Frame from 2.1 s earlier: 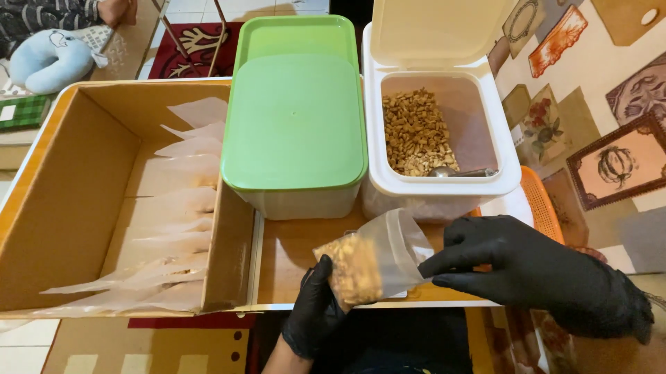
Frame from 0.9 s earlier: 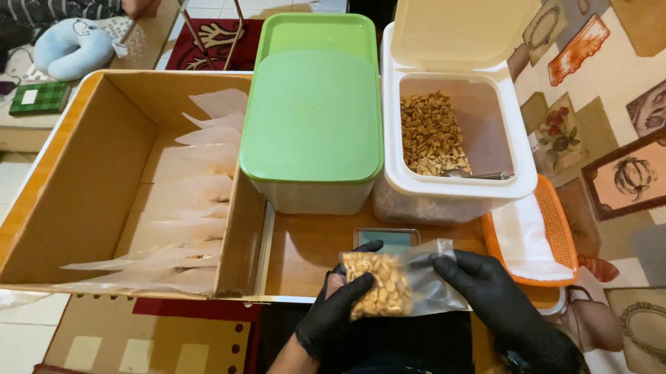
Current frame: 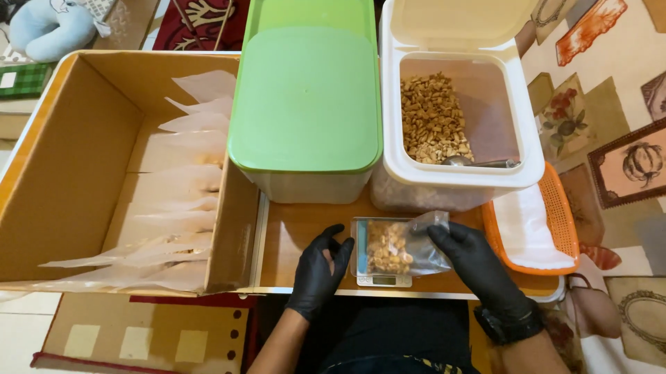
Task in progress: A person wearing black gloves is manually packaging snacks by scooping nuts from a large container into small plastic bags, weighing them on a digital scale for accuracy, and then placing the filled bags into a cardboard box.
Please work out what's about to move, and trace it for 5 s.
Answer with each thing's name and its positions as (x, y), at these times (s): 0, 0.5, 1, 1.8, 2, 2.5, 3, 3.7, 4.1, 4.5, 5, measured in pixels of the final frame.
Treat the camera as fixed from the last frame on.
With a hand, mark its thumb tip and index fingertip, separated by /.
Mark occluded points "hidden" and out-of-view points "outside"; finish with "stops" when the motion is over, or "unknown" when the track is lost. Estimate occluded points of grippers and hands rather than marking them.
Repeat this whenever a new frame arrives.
clear plastic bag of nuts: (406, 245) (405, 243) (405, 244) (405, 244) (405, 244) (405, 244) (405, 244) (405, 244) (404, 245) (400, 243) (391, 247)
left hand: (350, 242)/(344, 227) (357, 245)/(344, 228) (338, 245)/(336, 226) (338, 247)/(337, 229) (339, 247)/(337, 229) (340, 248)/(338, 230) (340, 248)/(338, 231) (339, 248)/(337, 230) (339, 248)/(337, 231) (355, 256)/(353, 236) (395, 267)/(389, 230)
right hand: (432, 226)/(416, 229) (445, 232)/(449, 227) (466, 230)/(465, 219) (464, 244)/(459, 225) (464, 243)/(458, 225) (458, 244)/(446, 235) (449, 246)/(439, 242) (443, 242)/(436, 246) (443, 241)/(441, 255) (423, 237)/(424, 250) (414, 246)/(410, 252)

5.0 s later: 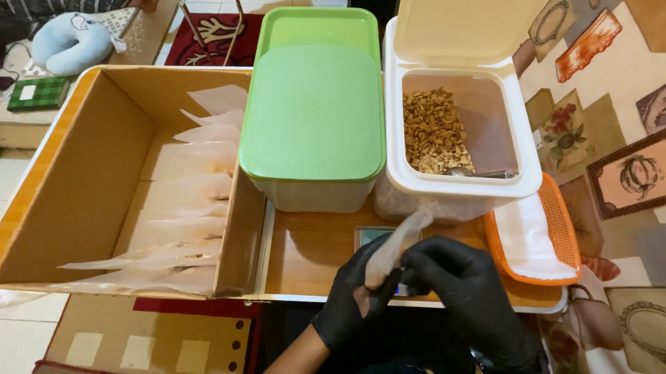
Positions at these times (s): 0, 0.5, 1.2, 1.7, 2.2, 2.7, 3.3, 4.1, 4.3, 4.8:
clear plastic bag of nuts: (393, 252) (401, 254) (397, 279) (405, 292) (393, 291) (393, 293) (406, 284) (422, 264) (429, 253) (392, 276)
left hand: (398, 273)/(392, 236) (412, 292)/(410, 251) (369, 254)/(373, 247) (399, 270)/(398, 222) (394, 238)/(396, 237) (399, 245)/(385, 253) (395, 253)/(371, 247) (381, 247)/(373, 211) (436, 332)/(426, 260) (396, 316)/(396, 279)
right hand: (416, 252)/(412, 258) (409, 270)/(400, 261) (400, 303)/(399, 278) (406, 308)/(399, 286) (408, 316)/(399, 297) (404, 316)/(394, 295) (414, 308)/(408, 284) (424, 293)/(426, 275) (412, 291)/(419, 268) (438, 279)/(442, 244)

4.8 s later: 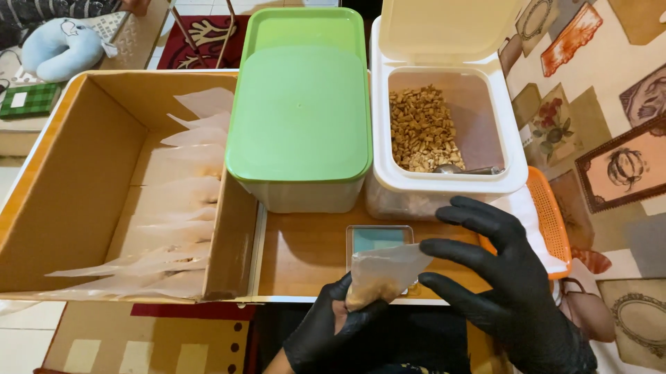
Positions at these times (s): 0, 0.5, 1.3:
left hand: (386, 314)/(387, 278) (387, 311)/(389, 264) (385, 309)/(391, 269)
right hand: (425, 276)/(427, 241) (402, 290)/(383, 263) (392, 242)/(394, 241)

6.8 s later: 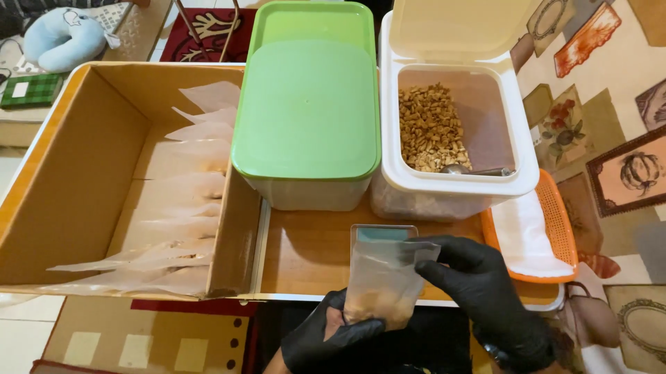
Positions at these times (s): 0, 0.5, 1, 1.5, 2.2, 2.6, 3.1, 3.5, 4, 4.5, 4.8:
clear plastic bag of nuts: (385, 283) (387, 280) (394, 280) (393, 270) (381, 268) (390, 278) (395, 291) (400, 298) (397, 298) (385, 289) (370, 272)
right hand: (418, 267)/(410, 242) (436, 266)/(436, 257) (431, 266)/(428, 258) (433, 258)/(429, 250) (423, 241)/(418, 238) (435, 222)/(428, 213) (381, 239)/(407, 241) (390, 234)/(408, 236) (378, 235)/(406, 237) (439, 199)/(430, 190) (396, 277)/(383, 255)

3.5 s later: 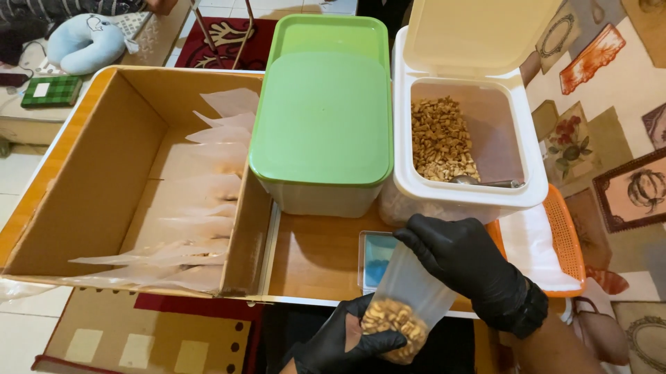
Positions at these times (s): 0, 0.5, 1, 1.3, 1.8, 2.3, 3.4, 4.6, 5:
clear plastic bag of nuts: (410, 299) (407, 299) (395, 290) (380, 273) (391, 284) (394, 296) (365, 269) (2, 200) (92, 237)
left hand: (403, 335)/(413, 310) (403, 331)/(410, 296) (388, 325)/(394, 293) (384, 310)/(386, 280) (388, 319)/(393, 288) (391, 325)/(402, 297) (339, 257)/(344, 243) outside (50, 214)/(51, 210)
right hand: (401, 237)/(419, 240) (390, 237)/(418, 240) (453, 202)/(444, 194) (406, 279)/(393, 258) (442, 231)/(426, 223) (369, 243)/(402, 246) (394, 260)/(395, 255) (56, 163)/(68, 169) (134, 209)/(148, 212)

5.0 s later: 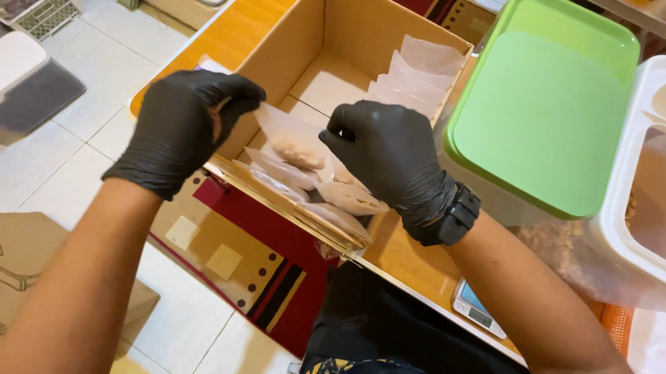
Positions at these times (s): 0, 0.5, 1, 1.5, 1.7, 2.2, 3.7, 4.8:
clear plastic bag of nuts: (295, 141) (294, 156) (306, 152) stops
empty clear plastic bag: hidden hidden hidden hidden hidden hidden outside (531, 303)
left hand: (256, 98)/(260, 96) (265, 125)/(267, 126) (266, 128)/(268, 125) (352, 221)/(340, 209) (459, 322)/(420, 305) outside outside (485, 257)/(488, 258)
right hand: (328, 130)/(338, 138) (332, 154)/(337, 156) (329, 158)/(337, 157) (424, 209)/(421, 213) (515, 277)/(500, 274) outside/(646, 373) outside (611, 319)/(581, 311)

